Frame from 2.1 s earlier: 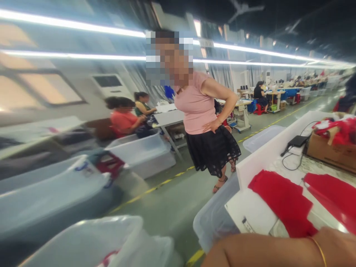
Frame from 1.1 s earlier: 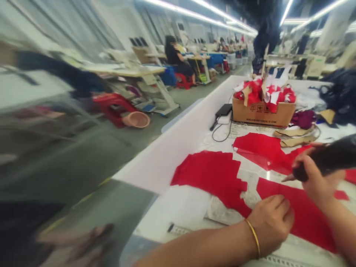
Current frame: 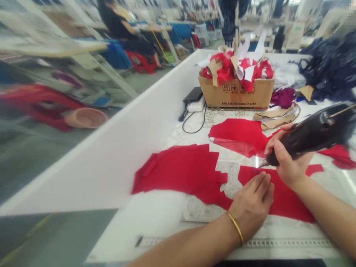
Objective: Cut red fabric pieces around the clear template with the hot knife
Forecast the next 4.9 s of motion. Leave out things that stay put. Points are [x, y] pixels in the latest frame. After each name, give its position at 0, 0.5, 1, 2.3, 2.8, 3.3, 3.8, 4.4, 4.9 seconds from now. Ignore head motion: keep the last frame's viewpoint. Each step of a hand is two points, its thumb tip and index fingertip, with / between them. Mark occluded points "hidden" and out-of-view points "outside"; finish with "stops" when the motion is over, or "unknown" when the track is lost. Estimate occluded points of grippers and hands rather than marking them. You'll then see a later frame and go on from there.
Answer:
black hot knife: [314, 134] [323, 138] [339, 144] outside outside outside outside stops
red fabric piece: [281, 193] [281, 193] [281, 193] [281, 193] [281, 193] [280, 189] [277, 204] [206, 163] [189, 172]
left hand: [270, 194]/[272, 186] [273, 197]/[275, 186] [282, 208]/[281, 191] [288, 238]/[290, 202] [286, 241]/[292, 206] [255, 174]/[257, 166] [257, 199]/[248, 202] [146, 167]/[162, 164] [142, 184]/[155, 184]
right hand: [271, 141]/[278, 132] [283, 143]/[291, 136] [306, 142]/[313, 136] [337, 139]/[345, 136] [351, 133]/outside [355, 131]/outside [293, 175]/[281, 173] [254, 173]/[254, 181] [268, 184]/[262, 183]

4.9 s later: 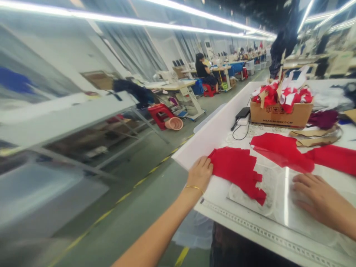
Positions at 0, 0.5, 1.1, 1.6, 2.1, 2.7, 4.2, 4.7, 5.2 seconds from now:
red fabric piece: [334, 157] [334, 157] [339, 161] [318, 200] [305, 199] [314, 201] [307, 194] [296, 193] [296, 193]
translucent red-tinted template piece: [278, 152] [278, 152] [278, 152] [278, 152] [278, 152] [278, 149] [319, 192] stops
left hand: [209, 166]/[213, 169] [229, 168]/[230, 160] [323, 195]/[327, 180] [303, 227]/[303, 210] outside/[355, 256] [317, 205]/[315, 195] [299, 202]/[301, 206] [342, 253]/[340, 219] outside
right hand: [299, 194]/[294, 191] [325, 180]/[322, 166] [343, 177]/[333, 170] [345, 177]/[335, 171] [329, 175]/[322, 175] [314, 171]/[308, 173] outside outside outside

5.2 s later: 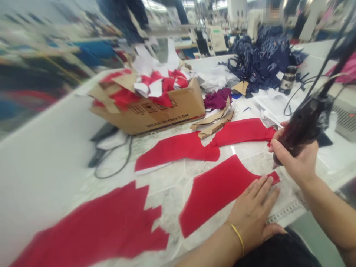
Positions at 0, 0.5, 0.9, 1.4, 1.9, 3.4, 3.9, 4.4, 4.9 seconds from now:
black hot knife: [303, 126] [318, 134] [318, 134] [258, 115] [256, 112] [164, 200] [165, 232] [178, 206] [201, 137]
left hand: [288, 237]/[277, 188] [287, 232]/[276, 185] [278, 228]/[269, 185] [251, 210]/[241, 176] [253, 213]/[242, 177] [262, 239]/[244, 196] unknown
right hand: [270, 140]/[281, 131] [277, 144]/[287, 140] [280, 141]/[289, 135] [228, 127]/[238, 120] [224, 124]/[233, 123] [86, 250]/[90, 223] outside/[92, 242] [116, 225]/[106, 204] [149, 163]/[159, 150]

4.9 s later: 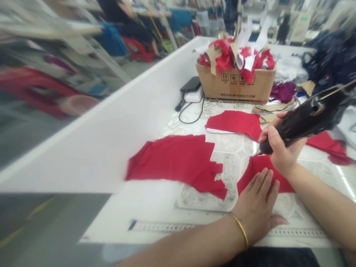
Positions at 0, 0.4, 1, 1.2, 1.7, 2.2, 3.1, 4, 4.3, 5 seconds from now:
black hot knife: [303, 122] [302, 122] [304, 142] [302, 143] [324, 120] [321, 121] [355, 123] [338, 176] [344, 180] outside
left hand: [291, 227]/[277, 181] [290, 228]/[277, 181] [292, 228]/[277, 183] [292, 227]/[279, 181] [290, 218]/[274, 177] [285, 213]/[273, 177] [284, 208]/[275, 174] [256, 172]/[268, 157] [256, 174]/[269, 161] [260, 179]/[282, 171]
right hand: [267, 127]/[275, 119] [264, 129]/[270, 130] [257, 151]/[269, 136] [253, 158]/[265, 145] [288, 124]/[296, 120] [287, 124]/[293, 122] [321, 121]/[323, 124] [290, 180]/[299, 162] [304, 178]/[313, 164] [341, 169]/[351, 160]

